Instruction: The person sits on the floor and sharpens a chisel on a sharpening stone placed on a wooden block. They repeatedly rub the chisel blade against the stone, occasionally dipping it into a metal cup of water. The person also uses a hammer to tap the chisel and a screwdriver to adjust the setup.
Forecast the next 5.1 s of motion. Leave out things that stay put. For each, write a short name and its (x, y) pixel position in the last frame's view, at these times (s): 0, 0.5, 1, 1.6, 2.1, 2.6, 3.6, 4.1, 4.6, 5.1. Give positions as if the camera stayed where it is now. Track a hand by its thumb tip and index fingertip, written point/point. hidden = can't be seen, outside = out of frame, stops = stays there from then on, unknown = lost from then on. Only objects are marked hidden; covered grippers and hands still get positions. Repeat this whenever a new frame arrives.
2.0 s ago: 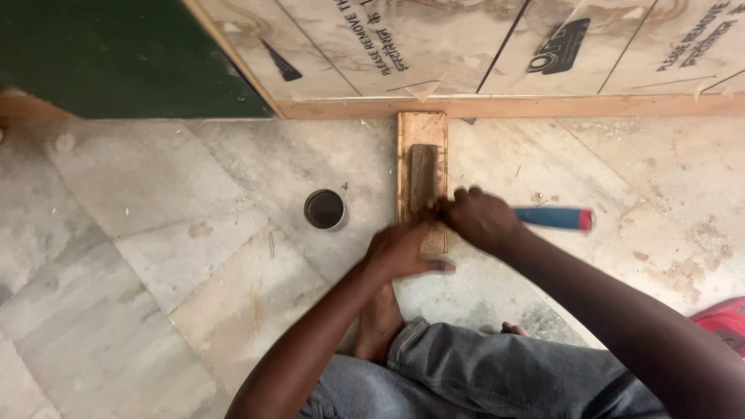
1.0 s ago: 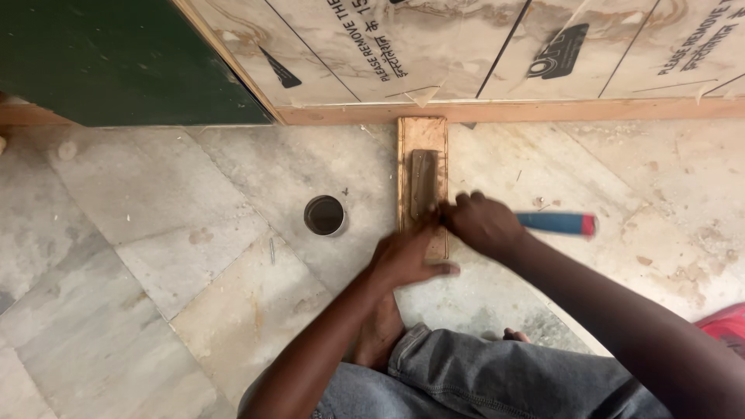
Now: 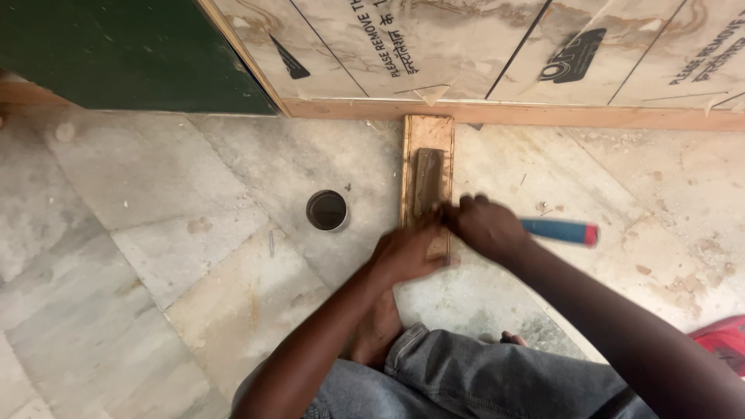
left hand: (457, 263)/(443, 208) (457, 274)/(443, 213) (464, 262)/(449, 204) (459, 275)/(440, 219) (464, 282)/(444, 218) (465, 280)/(443, 216) (460, 280)/(441, 213) (455, 281)/(438, 215) (451, 279)/(436, 213) (450, 286)/(435, 218)

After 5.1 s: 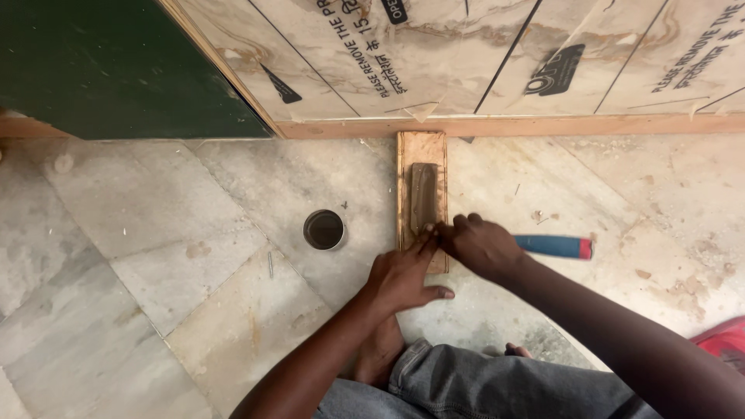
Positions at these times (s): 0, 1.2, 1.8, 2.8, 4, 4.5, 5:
chisel with blue and red handle: (516, 242) (510, 201) (508, 194) (466, 279) (513, 229) (514, 225) (515, 223)
left hand: (448, 297)/(430, 230) (450, 247)/(431, 187) (443, 239)/(431, 185) (444, 254)/(436, 246) (443, 279)/(426, 223) (447, 272)/(429, 217) (452, 271)/(433, 214)
right hand: (446, 243)/(442, 229) (438, 202)/(441, 188) (434, 195)/(440, 184) (473, 231)/(449, 250) (442, 229)/(433, 218) (446, 225)/(436, 213) (445, 223)/(437, 214)

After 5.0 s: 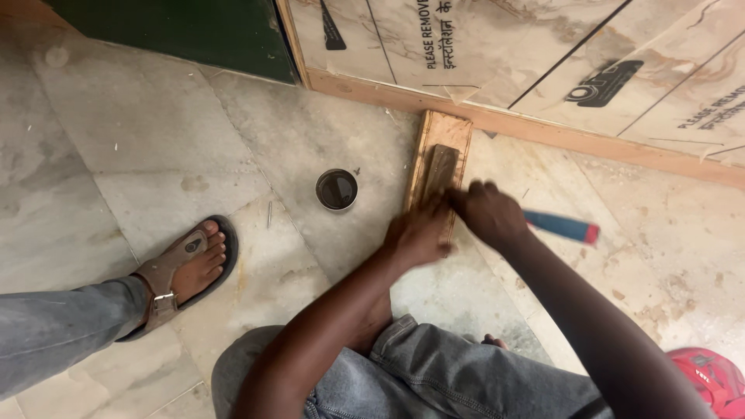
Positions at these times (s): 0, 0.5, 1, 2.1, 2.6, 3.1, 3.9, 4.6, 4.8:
chisel with blue and red handle: (524, 216) (523, 211) (519, 219) (512, 217) (474, 214) (536, 262) (653, 258) (495, 210) (482, 215)
marble-patterned cabinet door with grey inner face: (626, 70) (626, 70) (626, 70) (626, 70) outside outside outside stops
left hand: (451, 251)/(444, 193) (453, 245)/(446, 186) (447, 249)/(444, 194) (444, 228)/(441, 193) (648, 240)/(637, 145) (735, 317)/(737, 285) (622, 307)/(619, 261) (485, 227)/(485, 213) (468, 223)/(468, 211)
right hand: (456, 204)/(448, 193) (456, 197)/(452, 186) (451, 203)/(447, 193) (451, 194)/(449, 184) (465, 213)/(479, 195) (515, 258)/(533, 240) (713, 219)/(680, 200) outside outside

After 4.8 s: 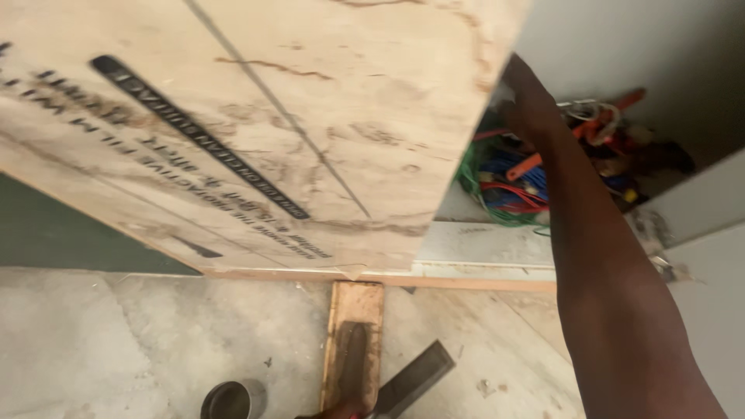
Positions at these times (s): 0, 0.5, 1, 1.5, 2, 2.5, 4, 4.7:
chisel with blue and red handle: (390, 402) (347, 386) (353, 280) (346, 260) (356, 375) outside hidden outside
hammer with wooden handle: (511, 72) (520, 76) (557, 76) (609, 77) (688, 78) outside outside outside
small thin nail: hidden (455, 340) (455, 340) (455, 340) (455, 340) (455, 340) (455, 340) (420, 292)
left hand: outside/(376, 396) (331, 413)/(342, 380) (307, 271)/(320, 250) (307, 254)/(319, 245) (333, 413)/(341, 377) outside (451, 359)/(447, 354) (420, 310)/(425, 293)
right hand: (494, 97)/(504, 56) (499, 113)/(505, 102) (491, 85)/(492, 82) (621, 39)/(623, 41) outside outside outside outside

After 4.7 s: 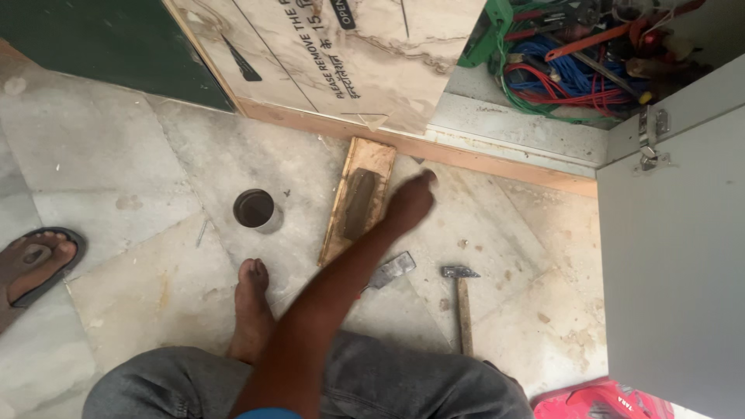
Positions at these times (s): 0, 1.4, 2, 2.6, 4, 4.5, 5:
hammer with wooden handle: (463, 310) (410, 214) (418, 224) (409, 217) (441, 239) (492, 298) (484, 297)
dark sharpening stone: (360, 205) (360, 205) (360, 205) (360, 205) (360, 205) (354, 246) (362, 226)
small thin nail: (428, 175) (366, 167) (360, 169) hidden hidden hidden hidden
left hand: (425, 194)/(432, 181) (370, 171)/(374, 169) (364, 172)/(368, 167) (363, 172)/(367, 150) (361, 180)/(352, 152) (359, 288)/(343, 239) (359, 264)/(350, 224)
right hand: (491, 358)/(487, 352) (395, 226)/(401, 223) (404, 234)/(411, 232) (399, 234)/(412, 226) (430, 249)/(435, 244) (486, 308)/(484, 311) (478, 312)/(481, 318)

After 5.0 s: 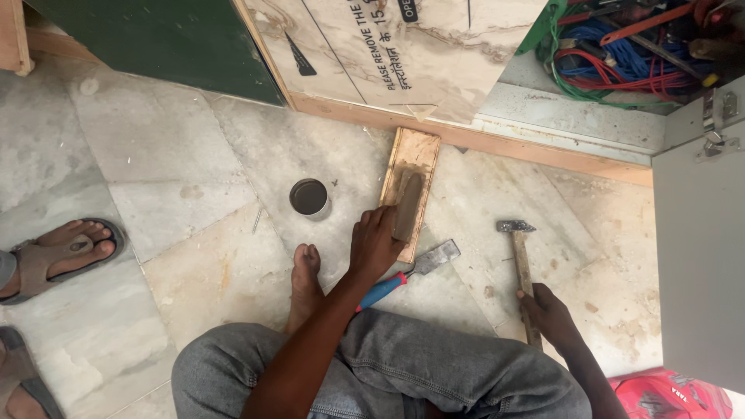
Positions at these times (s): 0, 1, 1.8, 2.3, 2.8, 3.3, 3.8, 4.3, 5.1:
chisel with blue and red handle: (407, 275) (407, 275) (407, 275) (407, 275) (407, 275) (407, 275) (407, 275) (418, 285) (457, 272)
hammer with wooden handle: (524, 280) (486, 209) (440, 191) (447, 182) (444, 192) (491, 226) (513, 251) (513, 252) (480, 254)
left hand: (404, 245)/(395, 206) (413, 240)/(396, 204) (417, 245)/(395, 202) (417, 245)/(395, 203) (416, 247)/(395, 204) (419, 246)/(401, 202) (413, 244)/(402, 202) (398, 305)/(396, 292) (476, 335)/(452, 312)
right hand: (521, 294)/(523, 301) (480, 225)/(495, 200) (439, 211)/(441, 177) (445, 205)/(453, 168) (443, 210)/(442, 174) (483, 226)/(489, 217) (512, 263)/(524, 255) (510, 274)/(522, 265) (448, 278)/(451, 257)

